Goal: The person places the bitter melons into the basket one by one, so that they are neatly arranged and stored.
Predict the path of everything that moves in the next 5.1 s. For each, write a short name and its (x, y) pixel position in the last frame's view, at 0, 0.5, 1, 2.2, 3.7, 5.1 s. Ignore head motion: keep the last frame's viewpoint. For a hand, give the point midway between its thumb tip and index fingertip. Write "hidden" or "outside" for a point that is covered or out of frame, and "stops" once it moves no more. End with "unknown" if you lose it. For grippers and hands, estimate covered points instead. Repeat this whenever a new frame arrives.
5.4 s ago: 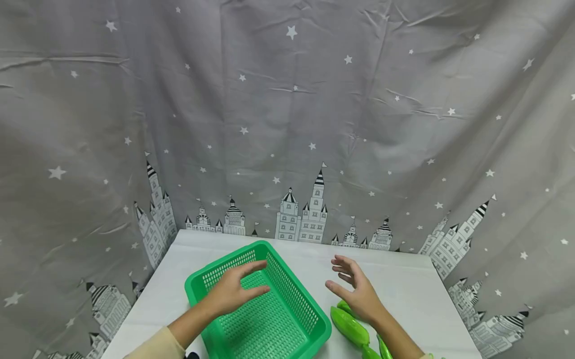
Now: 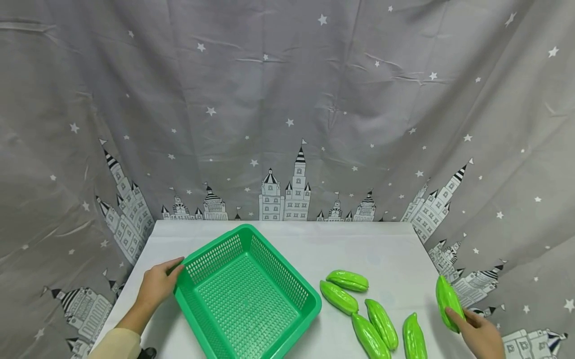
green bitter melon: (448, 303) (448, 286) (443, 274) (379, 233) (316, 214) (256, 221)
right hand: (443, 310) (443, 291) (438, 278) (374, 237) (310, 218) (250, 226)

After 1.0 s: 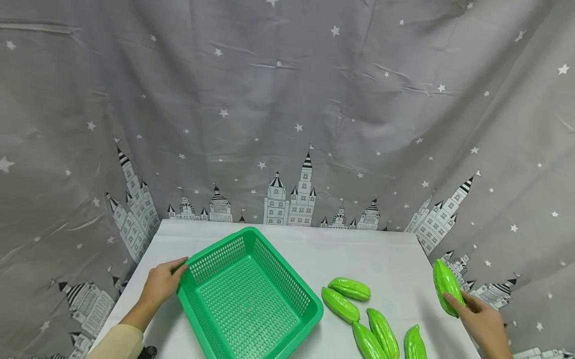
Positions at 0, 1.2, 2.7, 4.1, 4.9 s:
green bitter melon: (447, 286) (383, 241) (321, 219) (260, 224) (243, 245)
right hand: (442, 290) (378, 245) (314, 223) (254, 229) (238, 249)

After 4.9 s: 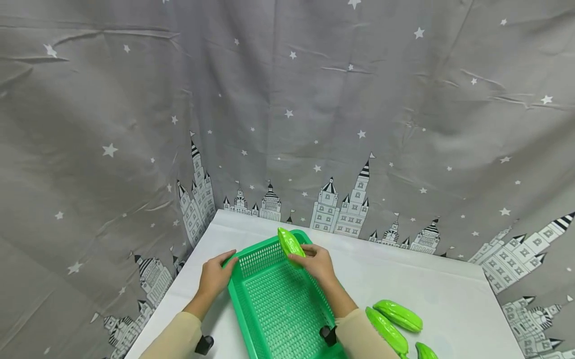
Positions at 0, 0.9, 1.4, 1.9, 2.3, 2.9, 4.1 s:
green bitter melon: (291, 247) (292, 265) (294, 270) stops
right hand: (285, 250) (285, 267) (285, 274) (285, 269) (287, 248) (302, 238) (352, 248)

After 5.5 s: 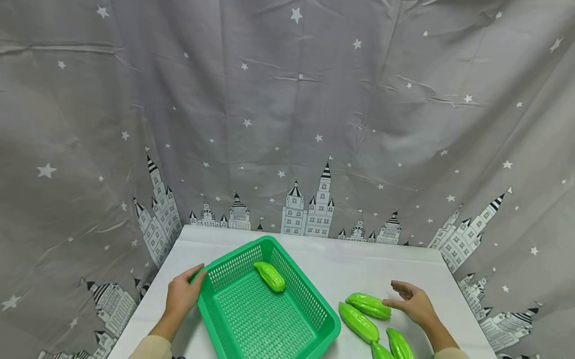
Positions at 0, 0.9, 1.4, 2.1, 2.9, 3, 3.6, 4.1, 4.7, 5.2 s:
green bitter melon: (369, 305) (369, 303) (368, 302) (369, 303) (373, 291) (375, 289) (381, 273) (373, 272) (356, 264) (336, 257)
right hand: (376, 289) (364, 303) (364, 306) (364, 307) (369, 295) (370, 293) (376, 278) (368, 275) (352, 269) (332, 260)

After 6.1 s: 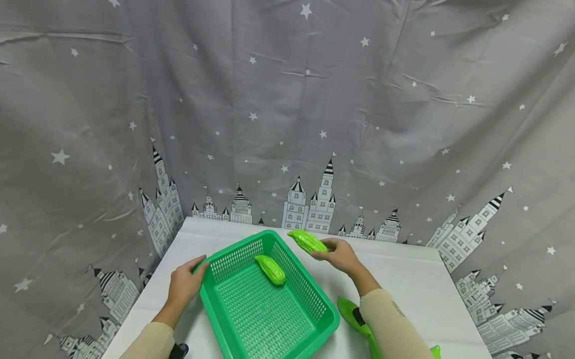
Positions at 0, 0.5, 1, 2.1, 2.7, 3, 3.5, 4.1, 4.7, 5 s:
green bitter melon: (308, 243) (294, 242) (277, 245) (256, 259) (256, 268) (258, 270) (256, 277) stops
right hand: (303, 249) (290, 248) (272, 252) (250, 265) (250, 273) (251, 276) (249, 286) (248, 290) (251, 256) (252, 255)

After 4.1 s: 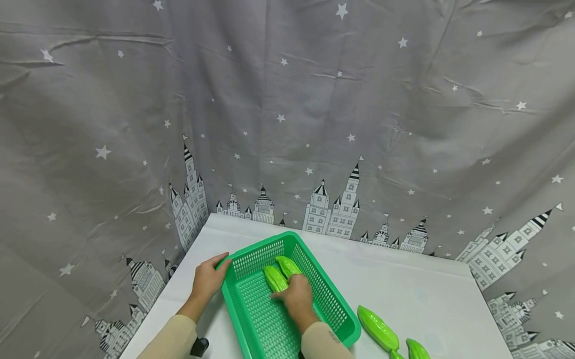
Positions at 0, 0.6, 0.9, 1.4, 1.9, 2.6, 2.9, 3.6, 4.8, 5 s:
right hand: (268, 290) (272, 257) (274, 255) (288, 245) (311, 242) (336, 250) (352, 257) (373, 274) (388, 307) (384, 310)

